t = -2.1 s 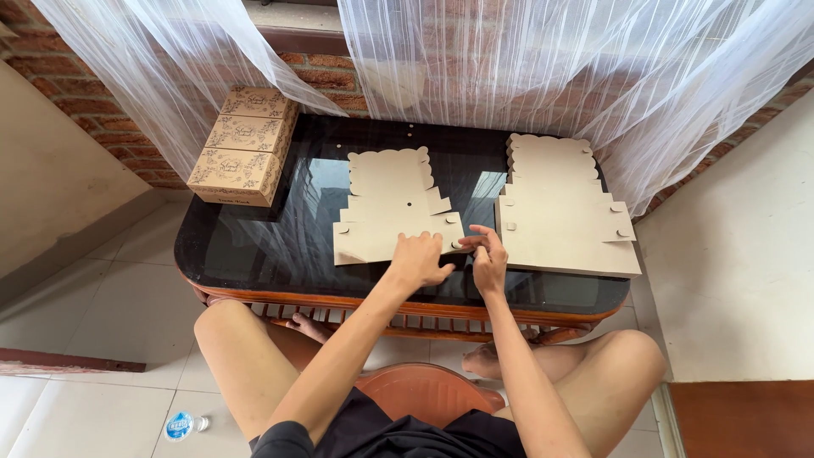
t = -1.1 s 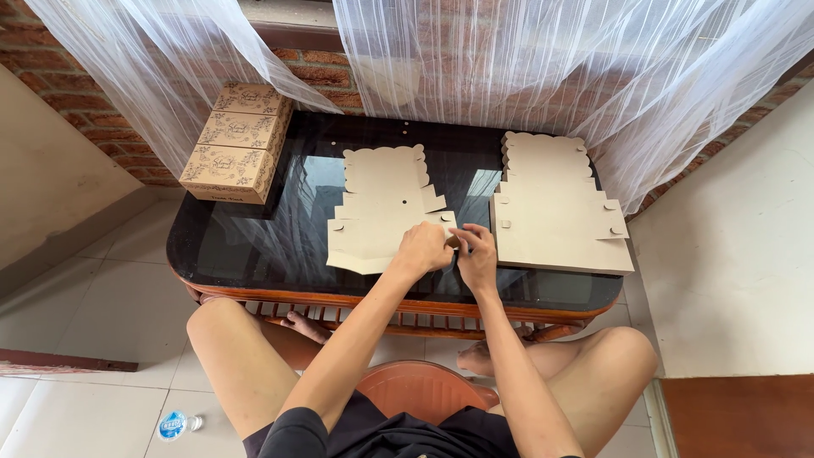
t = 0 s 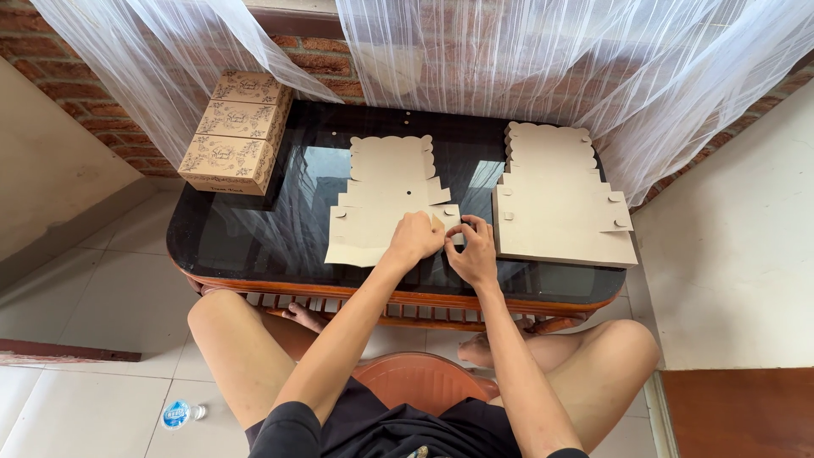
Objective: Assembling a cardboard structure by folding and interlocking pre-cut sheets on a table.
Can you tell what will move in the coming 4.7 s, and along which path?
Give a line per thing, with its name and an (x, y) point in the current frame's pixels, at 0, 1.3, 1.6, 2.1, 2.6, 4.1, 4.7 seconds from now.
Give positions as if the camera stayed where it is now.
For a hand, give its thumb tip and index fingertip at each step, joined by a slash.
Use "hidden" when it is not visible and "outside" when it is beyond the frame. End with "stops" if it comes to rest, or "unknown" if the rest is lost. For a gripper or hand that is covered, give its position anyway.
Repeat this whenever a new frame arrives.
left hand: (437, 232)/(426, 241) (423, 234)/(414, 235) (426, 226)/(412, 225) (433, 219)/(425, 232) (435, 203)/(430, 228) (443, 224)/(442, 225) (442, 224)/(443, 223)
right hand: (449, 241)/(450, 237) (454, 232)/(457, 227) (458, 227)/(459, 227) (457, 217)/(446, 223) (445, 217)/(440, 214) (453, 220)/(448, 228) (444, 219)/(442, 229)

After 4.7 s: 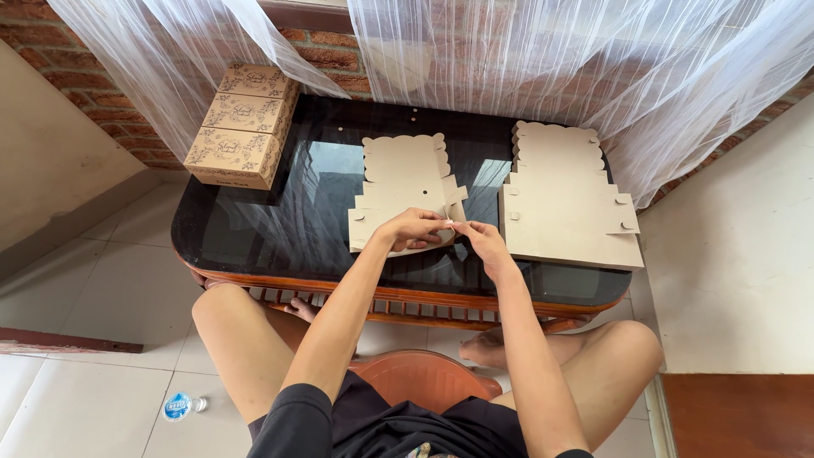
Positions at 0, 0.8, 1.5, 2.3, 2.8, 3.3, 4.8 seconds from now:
left hand: (451, 224)/(451, 223) (452, 224)/(448, 224) (451, 225)/(452, 226) (454, 230)/(450, 229) (400, 215)/(394, 235) (343, 249)/(362, 231) (361, 236)/(347, 210)
right hand: (453, 219)/(450, 230) (458, 221)/(455, 228) (463, 219)/(463, 222) (458, 221)/(459, 226) (462, 220)/(462, 228) (467, 215)/(463, 224) (380, 242)/(386, 240)

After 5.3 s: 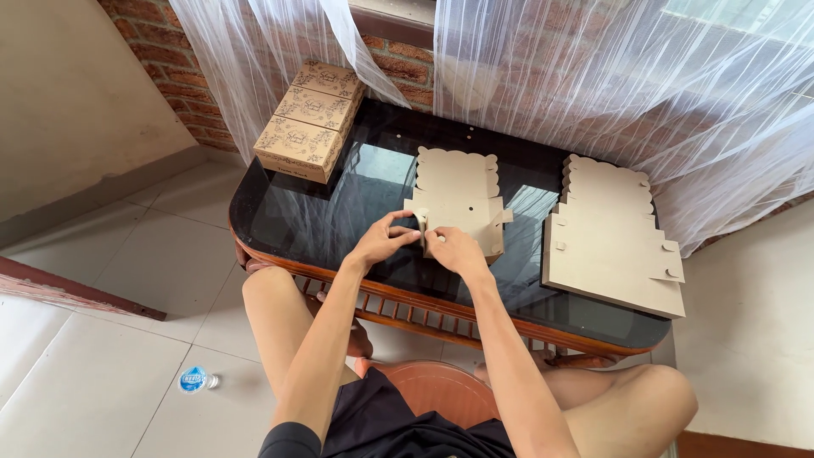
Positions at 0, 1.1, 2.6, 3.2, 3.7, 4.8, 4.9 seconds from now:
left hand: (422, 236)/(413, 214) (416, 238)/(419, 244) stops

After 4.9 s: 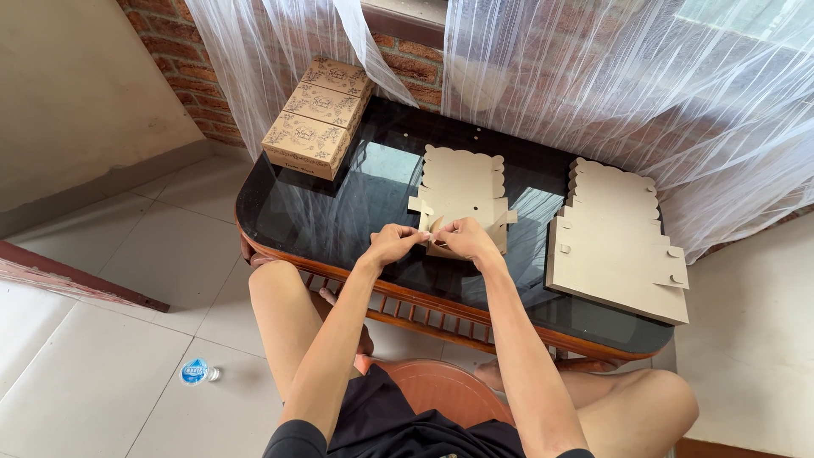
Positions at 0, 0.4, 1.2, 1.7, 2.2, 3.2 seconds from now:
die-cut cardboard box sheet: (463, 206) (463, 205) (458, 205) (456, 205) (443, 208) (458, 219)
right hand: (439, 237)/(438, 240) (442, 237)/(440, 239) (437, 239)/(437, 243) (435, 236)/(440, 242) (437, 251)/(444, 245) (508, 232)/(515, 229)

